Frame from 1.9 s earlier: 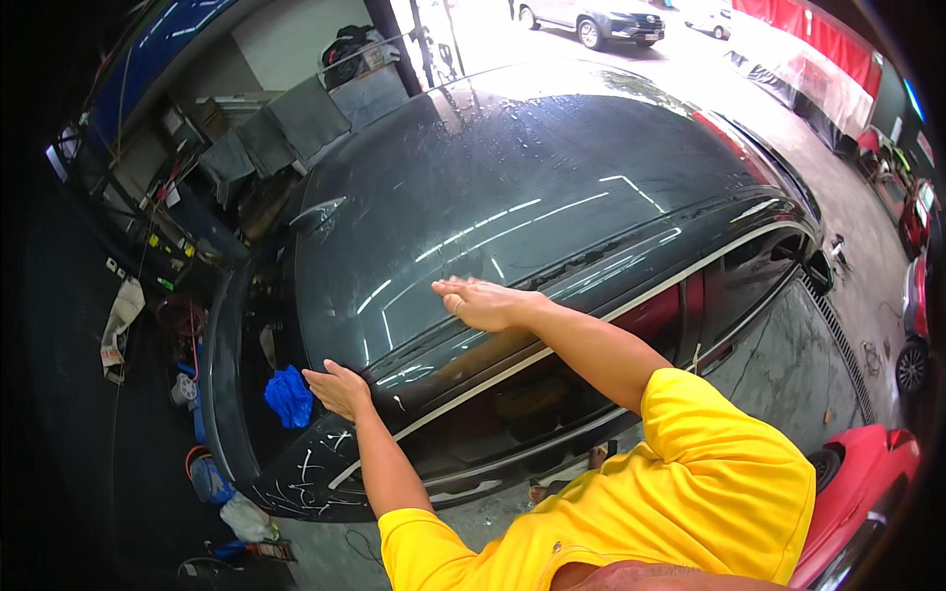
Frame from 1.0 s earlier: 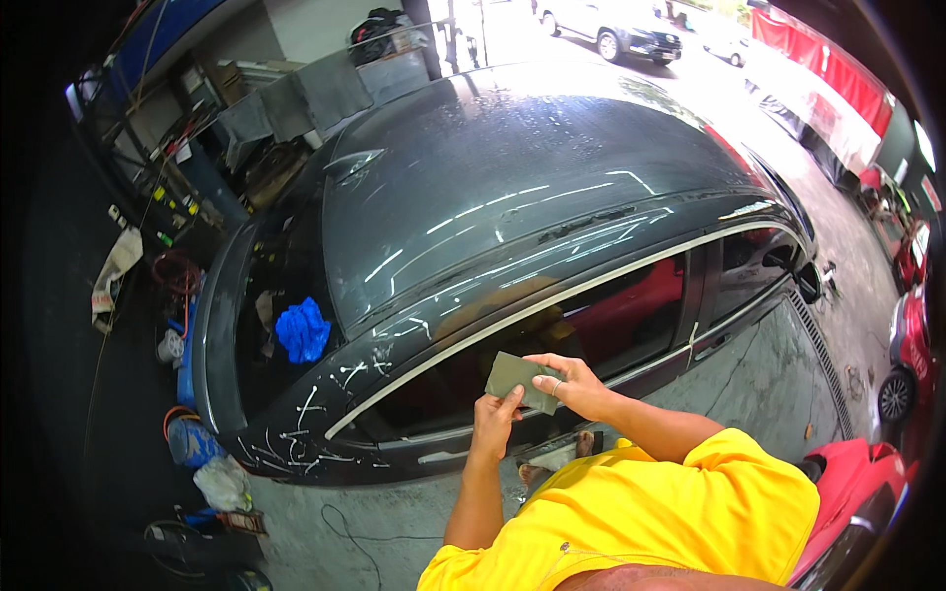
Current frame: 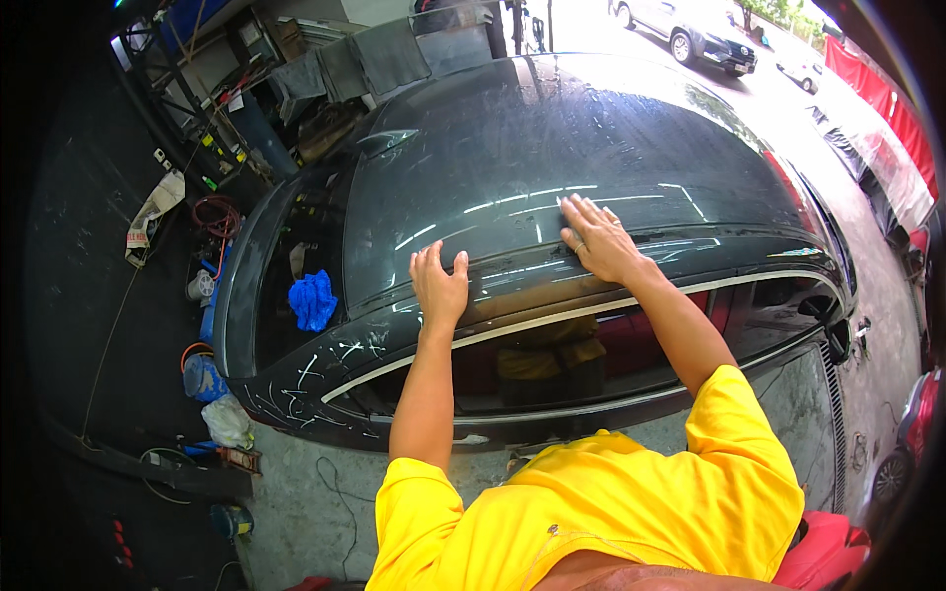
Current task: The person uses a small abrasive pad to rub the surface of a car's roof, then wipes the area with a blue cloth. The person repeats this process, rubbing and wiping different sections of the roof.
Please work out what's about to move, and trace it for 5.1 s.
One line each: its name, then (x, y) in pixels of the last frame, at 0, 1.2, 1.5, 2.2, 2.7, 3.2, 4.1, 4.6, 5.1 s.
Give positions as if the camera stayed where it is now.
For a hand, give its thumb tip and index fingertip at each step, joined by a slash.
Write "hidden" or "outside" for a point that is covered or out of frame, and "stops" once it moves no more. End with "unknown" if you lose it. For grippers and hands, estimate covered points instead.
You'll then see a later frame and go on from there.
left hand: (463, 256)/(439, 243) (483, 255)/(440, 234) (479, 266)/(426, 245) (480, 269)/(429, 246) (477, 271)/(425, 245) (483, 285)/(425, 251) (483, 278)/(421, 248) (485, 270)/(431, 236) (485, 262)/(433, 232)
right hand: (567, 232)/(569, 202) (580, 229)/(578, 198) (530, 111)/(539, 100) (592, 177)/(590, 156) (569, 130)/(572, 116) (584, 119)/(590, 104) (587, 103)/(595, 93) (595, 249)/(594, 215) (515, 134)/(524, 119)

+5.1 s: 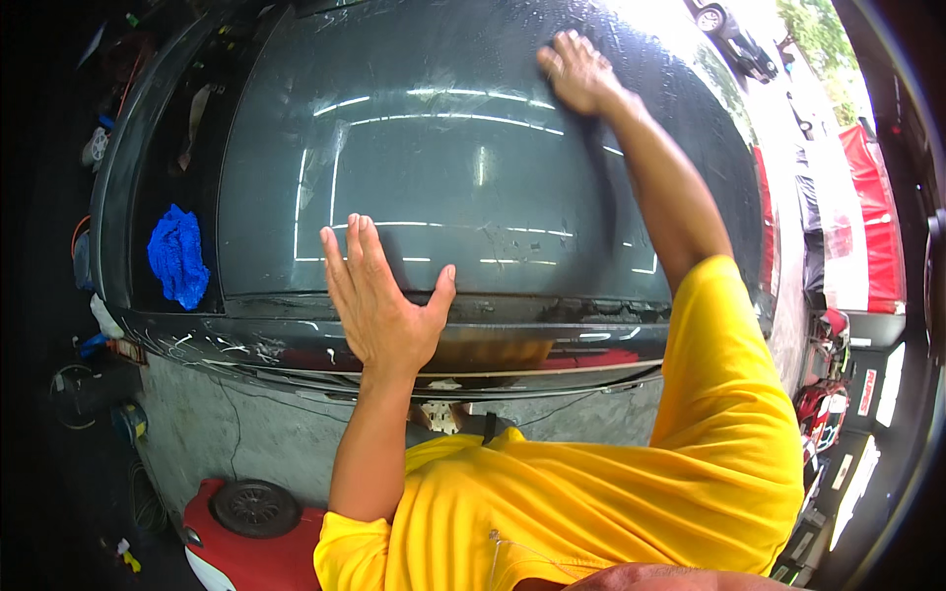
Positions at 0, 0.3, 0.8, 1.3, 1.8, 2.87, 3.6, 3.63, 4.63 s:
small gray-green abrasive pad: (591, 235) (568, 226) (551, 203) (534, 180) hidden (455, 204) hidden hidden hidden
left hand: (439, 271)/(366, 216) (443, 266)/(373, 215) (424, 286)/(351, 240) (429, 278)/(359, 231) (431, 276)/(362, 225) (286, 274)/(236, 248) (267, 273)/(215, 240) (267, 275)/(215, 241) (265, 285)/(207, 242)
right hand: (540, 54)/(558, 34) (535, 283)/(550, 216) outside (505, 242)/(521, 173) (478, 28)/(502, 10) (427, 244)/(435, 179) (384, 184)/(390, 130) (386, 145)/(396, 98) outside

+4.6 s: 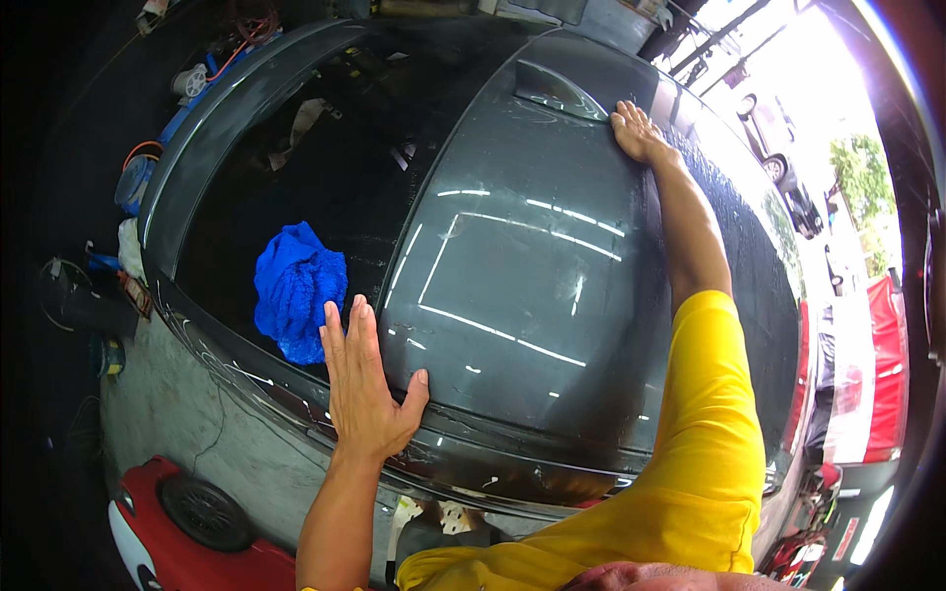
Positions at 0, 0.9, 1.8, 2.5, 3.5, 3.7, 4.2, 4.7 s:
left hand: (412, 375)/(365, 303) (403, 380)/(357, 299) (406, 371)/(355, 299) (397, 374)/(352, 301) (401, 373)/(351, 300) (397, 373)/(347, 299) (396, 368)/(352, 297) (394, 358)/(352, 292)
right hand: (614, 117)/(621, 105) (650, 133)/(654, 120) (573, 172)/(574, 141) (536, 131)/(539, 109) (587, 147)/(586, 126) (582, 159)/(578, 135) (542, 378)/(532, 320) (519, 229)/(528, 191)

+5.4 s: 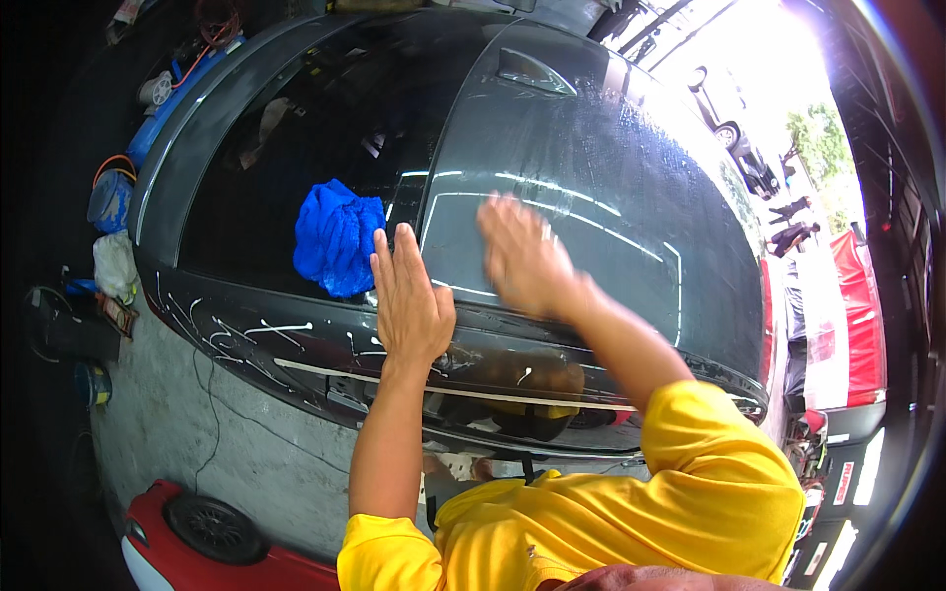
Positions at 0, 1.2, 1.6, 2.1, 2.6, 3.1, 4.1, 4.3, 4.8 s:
left hand: (434, 287)/(402, 227) (431, 293)/(401, 229) (408, 283)/(356, 231) (404, 280)/(350, 232) (389, 271)/(348, 222) (392, 265)/(360, 210) (332, 246)/(304, 199) (338, 239)/(312, 192) (353, 236)/(330, 198)
right hand: (493, 246)/(492, 204) (466, 112)/(475, 93) (444, 262)/(434, 219) (479, 298)/(436, 283) (584, 318)/(553, 303) (491, 287)/(457, 273) (691, 353)/(691, 322) (732, 356)/(736, 334) (741, 369)/(746, 356)

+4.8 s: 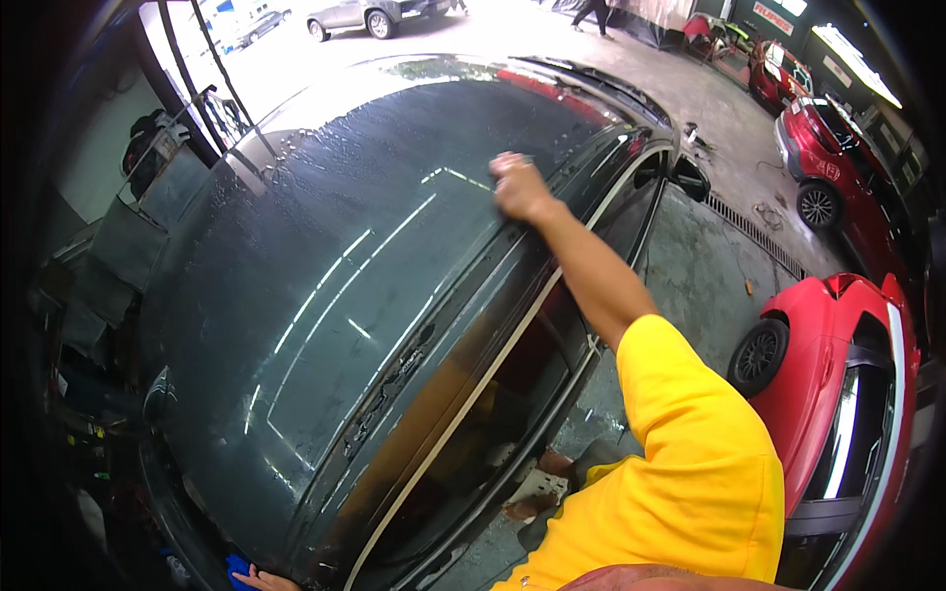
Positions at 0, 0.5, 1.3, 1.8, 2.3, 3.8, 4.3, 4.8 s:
left hand: (258, 569)/(235, 574) (371, 453)/(316, 413) unknown
right hand: (503, 189)/(493, 170) (481, 206)/(474, 181) (555, 124)/(557, 116) (579, 124)/(576, 123) (592, 126)/(587, 121) (516, 170)/(514, 157) (389, 340)/(366, 307) (280, 496)/(262, 486)

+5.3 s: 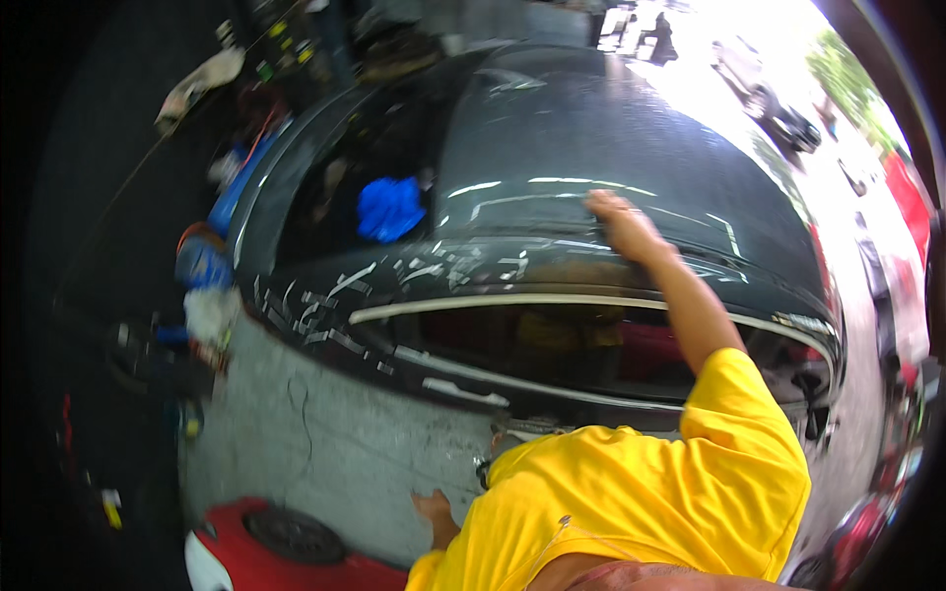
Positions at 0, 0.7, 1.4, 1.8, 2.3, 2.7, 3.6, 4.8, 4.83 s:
small gray-green abrasive pad: hidden hidden (513, 203) (446, 205) (413, 216) (390, 225) stops
blue cloth: (390, 208) (390, 208) (389, 205) (345, 238) (386, 446) (444, 354) (704, 285) (636, 193) (622, 194)
left hand: (436, 490)/(411, 493) (431, 494)/(404, 497) (394, 220)/(364, 193) (341, 248)/(317, 248) (360, 449)/(365, 435) (415, 363)/(422, 332) (669, 248)/(619, 230) (466, 202)/(445, 194) (462, 204)/(442, 196)
right hand: (609, 223)/(584, 201) (495, 214)/(460, 217) (525, 203)/(501, 194) (461, 212)/(436, 199) (381, 234)/(375, 213) (476, 380)/(471, 338) (780, 314)/(763, 308) (592, 198)/(615, 165) (571, 200)/(592, 165)

